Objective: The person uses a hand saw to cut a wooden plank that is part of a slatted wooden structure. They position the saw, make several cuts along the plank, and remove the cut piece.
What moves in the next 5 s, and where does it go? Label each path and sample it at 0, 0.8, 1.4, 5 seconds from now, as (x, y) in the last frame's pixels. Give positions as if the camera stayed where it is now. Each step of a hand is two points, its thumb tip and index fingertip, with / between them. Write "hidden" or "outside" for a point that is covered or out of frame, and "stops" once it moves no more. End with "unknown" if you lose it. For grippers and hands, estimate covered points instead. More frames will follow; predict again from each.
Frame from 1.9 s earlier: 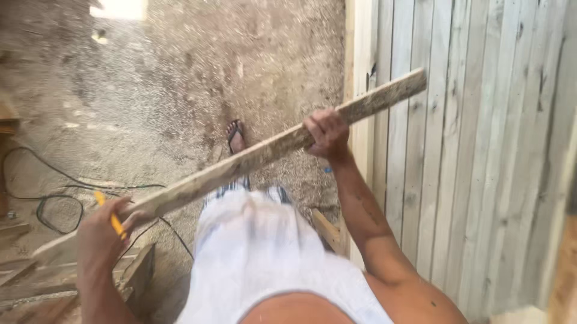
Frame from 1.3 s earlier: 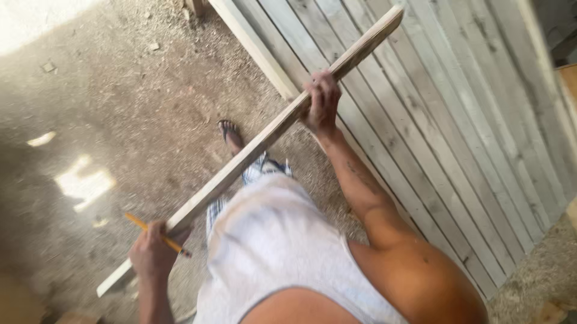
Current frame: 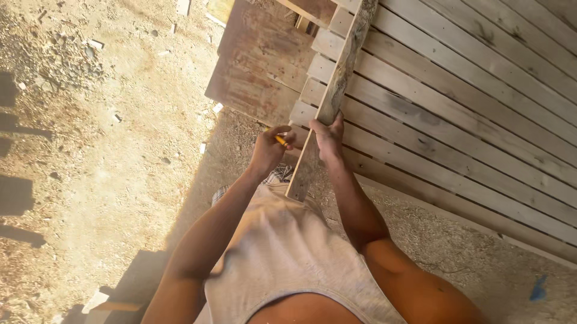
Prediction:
long rough wooden strip: (345, 65) (343, 2) (336, 50) outside
left hand: (279, 139)/(281, 125) (78, 145)/(80, 150) (61, 49)/(65, 51) outside
right hand: (311, 119)/(328, 100) (316, 53)/(329, 42) (322, 94)/(343, 106) (291, 121)/(304, 125)

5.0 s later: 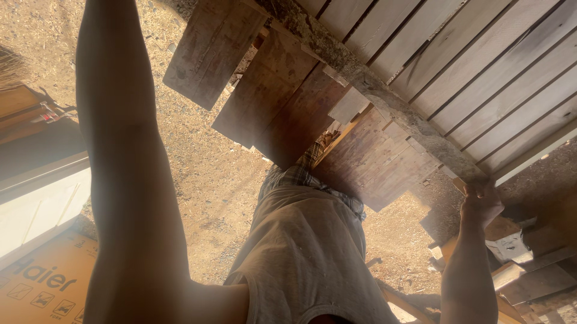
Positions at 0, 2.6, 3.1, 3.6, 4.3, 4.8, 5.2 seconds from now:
long rough wooden strip: (338, 56) (353, 71) (347, 67) (328, 58) (347, 70) (347, 67) (356, 73)
yellow pencil: hidden hidden hidden hidden hidden (170, 8) (211, 1)
right hand: (467, 185)/(481, 177) (428, 132)/(466, 108) (383, 128)/(415, 96) (392, 130)/(417, 97) (413, 116)/(409, 99) stops

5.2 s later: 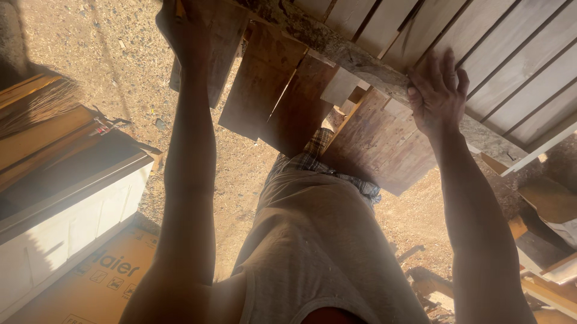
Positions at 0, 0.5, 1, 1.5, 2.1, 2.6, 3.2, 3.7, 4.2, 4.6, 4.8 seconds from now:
long rough wooden strip: (338, 50) (365, 61) (373, 68) (390, 73) (388, 68) (388, 76) (335, 67) (351, 165) (546, 281) outside outside
yellow pencil: (179, 7) (326, 99) (407, 189) (488, 173) (462, 150) (318, 93) hidden hidden (452, 218) (534, 208) outside
left hand: outside/(194, 4) (329, 89)/(327, 71) (422, 183)/(439, 176) (477, 181)/(497, 176) (445, 163)/(451, 158) (320, 91)/(328, 82) (235, 111)/(231, 103) (283, 191)/(285, 183) (451, 239)/(453, 231) (576, 221)/(576, 211) outside
right hand: (409, 87)/(407, 69) (414, 88)/(406, 68) (410, 87)/(408, 68) (411, 85)/(412, 66) (411, 85)/(410, 66) (414, 85)/(410, 68) (390, 109)/(414, 71) (416, 205)/(436, 194) (489, 306)/(501, 302) (524, 295)/(526, 293) (559, 276)/(558, 275)

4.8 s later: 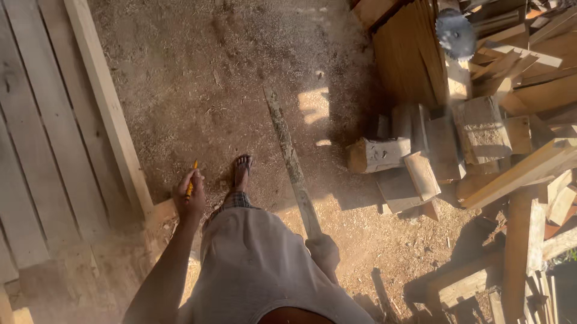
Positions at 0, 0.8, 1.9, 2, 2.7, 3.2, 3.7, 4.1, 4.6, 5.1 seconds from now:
long rough wooden strip: (293, 167) outside outside outside outside outside outside outside hidden hidden
yellow pencil: (191, 181) hidden outside outside outside outside outside outside hidden hidden
hand saw with black handle: hidden hidden outside outside outside outside outside outside outside (329, 30)
left hand: (201, 159)/(201, 154) (230, 15)/(236, 27) outside outside outside outside outside outside outside (337, 8)/(339, 1)
right hand: (306, 232)/(316, 229) (355, 2)/(362, 8) outside outside outside outside outside outside outside outside

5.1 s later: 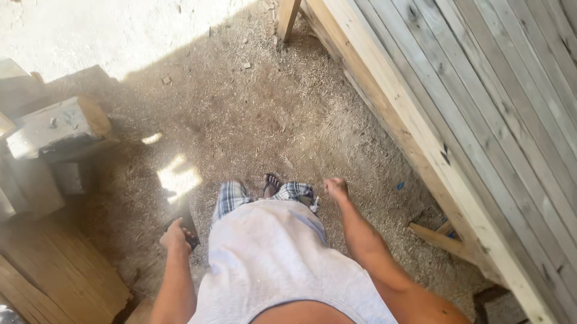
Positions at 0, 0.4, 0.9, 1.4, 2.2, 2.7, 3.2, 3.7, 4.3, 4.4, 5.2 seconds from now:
hand saw with black handle: (183, 214) (170, 165) outside outside outside outside outside outside outside outside outside
slatted wooden panel: (496, 99) (496, 99) (496, 99) (496, 99) outside outside outside outside outside stops
left hand: (180, 212)/(179, 220) (156, 135)/(158, 140) outside outside outside outside outside outside outside outside outside
right hand: (324, 180)/(323, 184) (303, 100)/(304, 103) (344, 28)/(333, 44) (375, 8)/(365, 24) (375, 5)/(369, 22) outside/(372, 12) outside outside outside outside outside

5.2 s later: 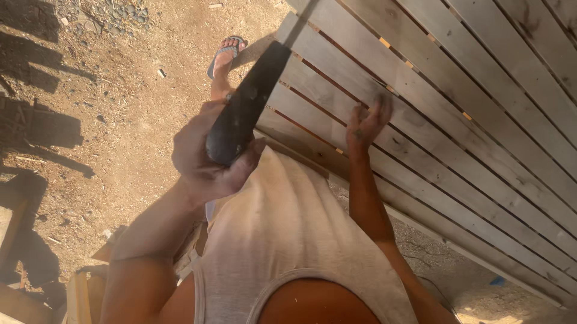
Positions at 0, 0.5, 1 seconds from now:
hand saw with black handle: (284, 40) outside outside
left hand: (259, 145)/(242, 118) outside outside
right hand: (358, 105)/(378, 94) (352, 89)/(373, 78) (358, 79)/(374, 71)

